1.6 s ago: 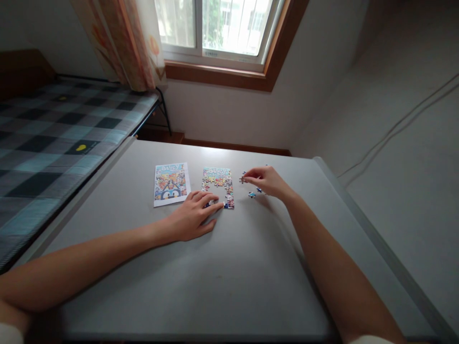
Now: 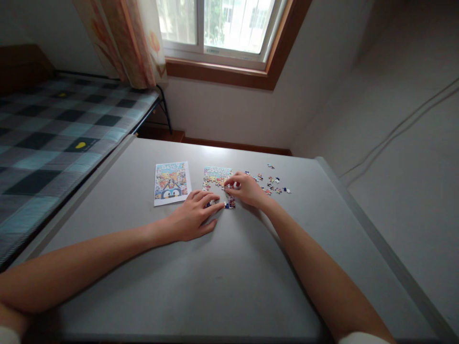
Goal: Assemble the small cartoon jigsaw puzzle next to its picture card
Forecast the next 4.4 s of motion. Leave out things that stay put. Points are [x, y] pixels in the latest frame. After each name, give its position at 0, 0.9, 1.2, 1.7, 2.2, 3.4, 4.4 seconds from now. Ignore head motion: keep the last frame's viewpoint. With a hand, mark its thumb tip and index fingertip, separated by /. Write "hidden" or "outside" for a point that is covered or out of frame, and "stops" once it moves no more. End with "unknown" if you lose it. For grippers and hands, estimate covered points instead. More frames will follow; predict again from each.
right hand: [227, 189]/[224, 188] [227, 188]/[228, 187] [227, 190]/[228, 188] [236, 185]/[229, 184] [235, 185]/[229, 185] [233, 185]/[228, 186] [237, 183]/[231, 183]

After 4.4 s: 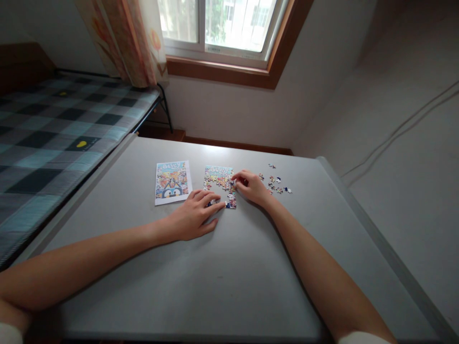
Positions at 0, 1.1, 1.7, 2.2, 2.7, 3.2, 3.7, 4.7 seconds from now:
right hand: [238, 183]/[231, 182] [235, 183]/[228, 190] [231, 184]/[225, 192] [240, 180]/[229, 185] [237, 184]/[227, 190] [237, 182]/[227, 188] [238, 184]/[226, 185] [234, 185]/[224, 189]

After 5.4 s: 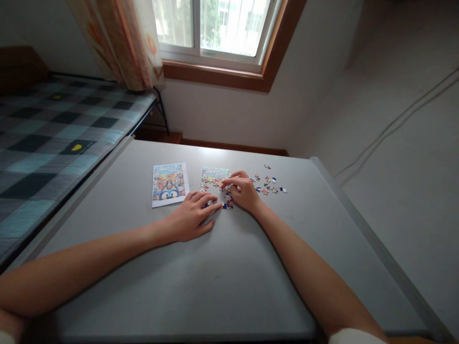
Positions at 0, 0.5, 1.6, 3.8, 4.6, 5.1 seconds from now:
right hand: [233, 185]/[220, 185] [240, 177]/[229, 174] [241, 176]/[232, 175] [237, 178]/[228, 178] [286, 164]/[278, 158] [285, 182]/[277, 177]

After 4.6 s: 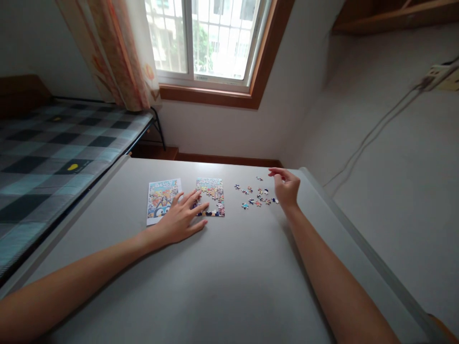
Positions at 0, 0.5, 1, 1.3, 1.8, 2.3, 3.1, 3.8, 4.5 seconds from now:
left hand: [205, 220]/[210, 206] [210, 228]/[216, 214] [209, 227]/[214, 220] stops
right hand: [276, 176]/[268, 171] [276, 193]/[269, 188] [278, 194]/[271, 190] [277, 194]/[273, 193] [272, 195]/[266, 194] [273, 195]/[266, 192] [278, 193]/[271, 189] [268, 203]/[269, 203] [268, 203]/[268, 201]

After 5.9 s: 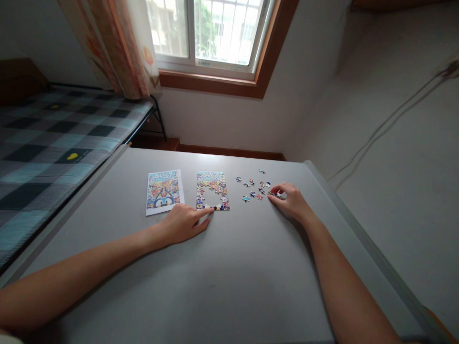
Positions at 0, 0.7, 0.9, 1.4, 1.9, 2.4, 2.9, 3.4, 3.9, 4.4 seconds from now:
right hand: [270, 195]/[271, 194] [270, 195]/[270, 193] [270, 195]/[269, 193] [271, 194]/[270, 192] [275, 190]/[272, 189] [274, 191]/[271, 190] [278, 190]/[271, 188] [266, 195]/[262, 193] stops

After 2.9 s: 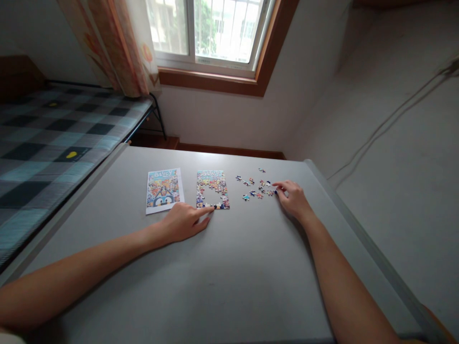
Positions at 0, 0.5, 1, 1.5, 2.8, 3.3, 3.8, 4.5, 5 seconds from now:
right hand: [278, 189]/[271, 187] [266, 193]/[262, 191] [267, 193]/[264, 192] [266, 193]/[265, 194] [265, 193]/[266, 190] [265, 193]/[264, 190] [265, 193]/[266, 191] [265, 193]/[268, 191] [268, 190]/[269, 190]

